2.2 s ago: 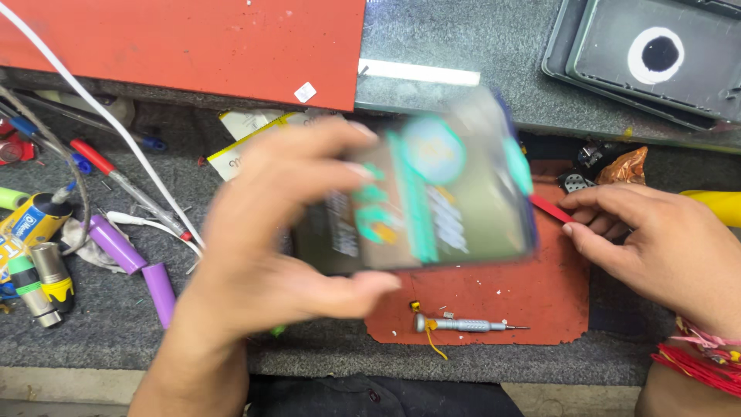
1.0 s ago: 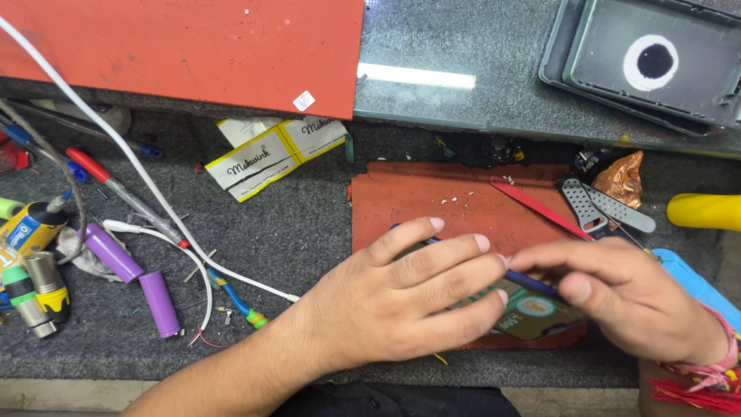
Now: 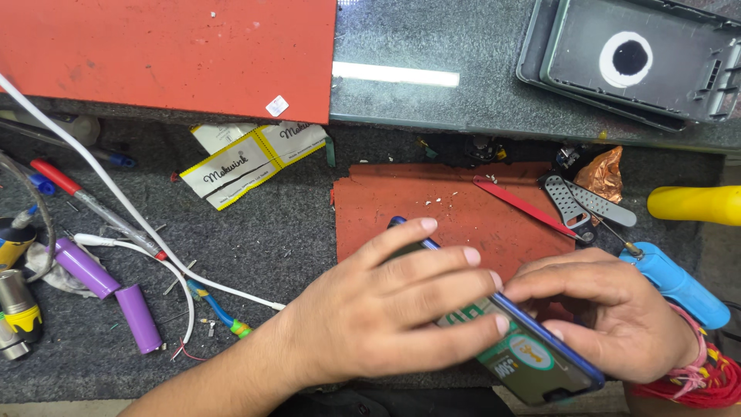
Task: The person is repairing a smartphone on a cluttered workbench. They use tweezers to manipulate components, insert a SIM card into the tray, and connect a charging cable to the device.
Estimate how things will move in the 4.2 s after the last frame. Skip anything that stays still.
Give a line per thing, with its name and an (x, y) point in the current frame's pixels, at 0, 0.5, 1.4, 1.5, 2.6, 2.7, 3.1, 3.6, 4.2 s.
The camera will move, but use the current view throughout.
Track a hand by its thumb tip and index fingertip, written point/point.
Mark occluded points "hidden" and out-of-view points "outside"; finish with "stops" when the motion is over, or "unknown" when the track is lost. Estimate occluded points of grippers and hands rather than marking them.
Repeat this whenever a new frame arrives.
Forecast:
blue smartphone with printed screen film: (492, 319) (486, 332) (411, 339) (432, 285) (426, 286) (427, 287) (425, 287) (425, 288) (424, 293)
left hand: (456, 333)/(493, 323) (444, 378)/(486, 313) (434, 276)/(477, 281) (389, 224)/(447, 245) (453, 277)/(453, 254) (453, 278)/(454, 255) (453, 276)/(451, 253) (456, 279)/(451, 255) (457, 285)/(454, 264)
right hand: (550, 335)/(515, 295) (522, 317)/(528, 278) (494, 299)/(485, 279) (496, 274)/(495, 249) (472, 373)/(494, 376) (473, 373)/(493, 375) (480, 376)/(481, 368) (489, 388)/(477, 371) (483, 380)/(481, 376)

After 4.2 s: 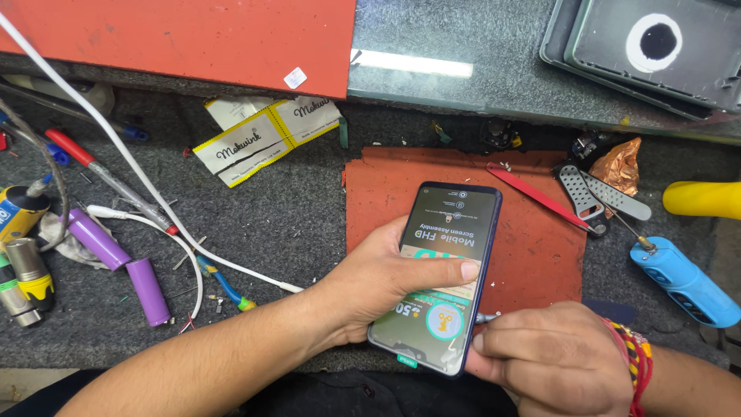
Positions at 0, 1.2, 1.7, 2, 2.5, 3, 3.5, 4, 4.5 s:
right hand: (493, 365)/(492, 360) (481, 353)/(512, 354) (486, 352)/(494, 348) (480, 357)/(496, 362) (490, 383)/(492, 373) (487, 359)/(498, 361) (470, 353)/(530, 369) (473, 352)/(505, 352) (483, 355)/(515, 357)

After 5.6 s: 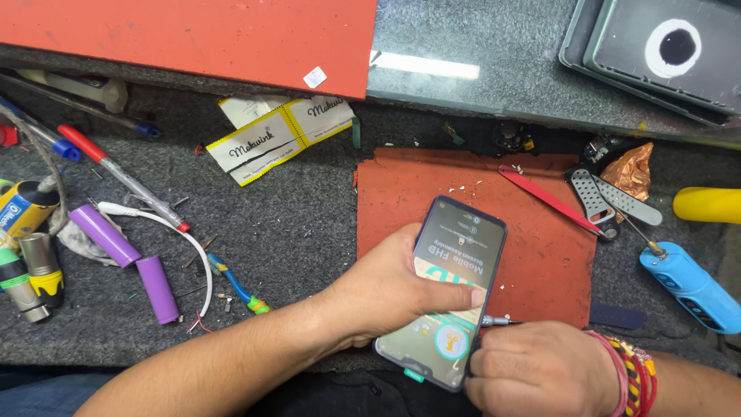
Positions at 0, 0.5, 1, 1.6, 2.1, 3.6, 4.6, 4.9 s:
blue smartphone with printed screen film: (443, 292) (410, 228) (412, 223) (403, 219) (386, 209) stops
blue SIM tray: hidden (462, 275) (461, 276) (479, 251) (476, 222) (375, 192) (446, 262) (443, 266)
left hand: (481, 300)/(473, 267) (436, 221)/(417, 188) (446, 227)/(425, 194) (420, 233)/(387, 178) (427, 245)/(421, 203) (392, 218)/(363, 154) (422, 268)/(433, 227) (418, 270)/(428, 232)
right hand: (497, 405)/(480, 387) (479, 276)/(464, 254) (472, 271)/(447, 260) (501, 248)/(484, 239) (505, 224)/(503, 205) (369, 88)/(386, 83) (470, 263)/(464, 245) (472, 271)/(460, 258)

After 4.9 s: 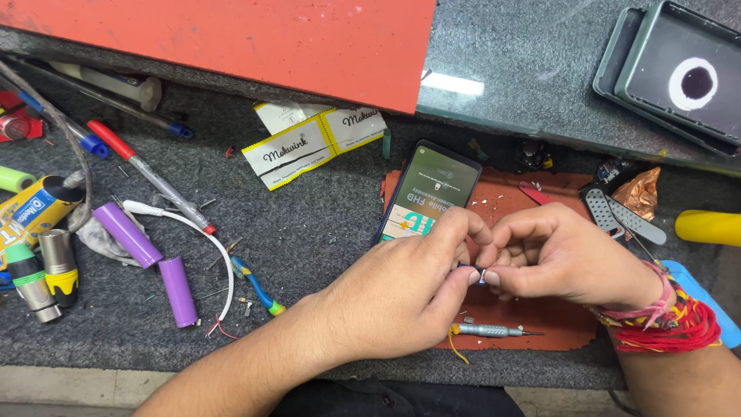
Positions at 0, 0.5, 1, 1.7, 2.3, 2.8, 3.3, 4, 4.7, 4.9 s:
blue smartphone with printed screen film: (419, 215) (419, 215) (419, 215) (419, 215) (429, 219) (442, 242) (452, 238) (464, 219) (456, 212) (454, 209)
blue SIM tray: (476, 273) (476, 276) (474, 268) (475, 246) (505, 209) (515, 216) (516, 218) (603, 245) (569, 237) (566, 232)
black microSD card: hidden hidden hidden (474, 235) (508, 199) (519, 206) (520, 207) (621, 239) (581, 233) (578, 228)
left hand: (462, 277)/(473, 241) (463, 279)/(477, 243) (460, 272)/(469, 237) (471, 245)/(462, 189) (442, 232)/(390, 190) (459, 244)/(442, 213) (454, 240)/(458, 215) (474, 248)/(470, 206) (468, 236)/(464, 190) (465, 231)/(460, 182)
right hand: (498, 279)/(484, 267) (498, 277)/(488, 271) (484, 275)/(475, 252) (488, 261)/(471, 220) (516, 226)/(512, 183) (525, 234)/(527, 191) (525, 237)/(531, 195) (598, 262)/(654, 226) (569, 253)/(610, 220) (564, 246)/(600, 223)

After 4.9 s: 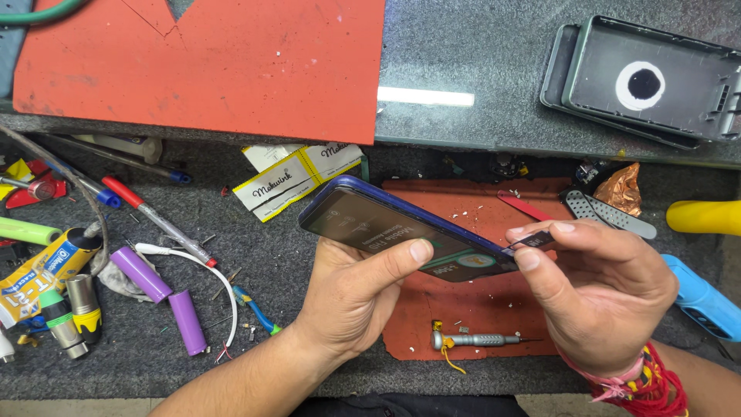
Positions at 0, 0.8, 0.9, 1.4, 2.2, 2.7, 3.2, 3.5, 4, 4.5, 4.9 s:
blue smartphone with printed screen film: (408, 232) (398, 225) (398, 225) (404, 225) (389, 224) (399, 233) (406, 238) (417, 234) (439, 247) (473, 294) (477, 292)
blue SIM tray: (527, 243) (508, 240) (507, 238) (508, 235) hidden hidden hidden hidden hidden hidden hidden
left hand: (421, 251)/(411, 206) (416, 242)/(402, 207) (413, 242)/(402, 206) (416, 241)/(411, 212) (401, 244)/(394, 209) (407, 251)/(402, 215) (418, 258)/(412, 221) (422, 243)/(420, 216) (433, 271)/(449, 224) (470, 317)/(477, 277) (472, 324)/(484, 271)
right hand: (528, 256)/(555, 232) (513, 251)/(525, 239) (513, 249)/(523, 235) (523, 241)/(528, 228) (501, 276)/(498, 243) (508, 275)/(488, 268) (497, 284)/(478, 279) (462, 283)/(453, 252) (459, 277)/(465, 221) (513, 300)/(509, 257) (513, 295)/(512, 256)

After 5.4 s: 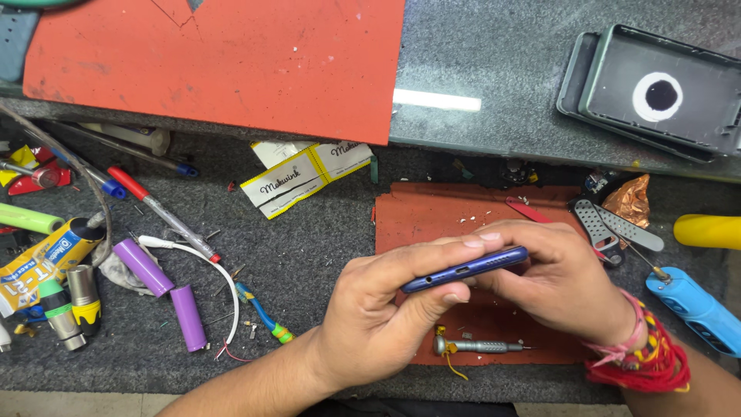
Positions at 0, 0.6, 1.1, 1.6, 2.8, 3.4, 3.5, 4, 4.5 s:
blue smartphone with printed screen film: (465, 269) (492, 278) (496, 238) (492, 231) (427, 232) (435, 246) (437, 250) (443, 258) (441, 249)
left hand: (461, 293)/(475, 250) (454, 297)/(464, 264) (452, 274)/(462, 241) (449, 269)/(446, 235) (417, 217)/(418, 181) (428, 250)/(432, 209) (430, 258)/(434, 216) (434, 280)/(434, 251) (434, 264)/(438, 222)
right hand: (476, 274)/(471, 243) (516, 280)/(513, 241) (547, 213)/(536, 171) (536, 219)/(520, 191) (471, 298)/(482, 214) (475, 302)/(498, 239) (474, 302)/(501, 242) (478, 300)/(510, 257) (473, 300)/(506, 242)

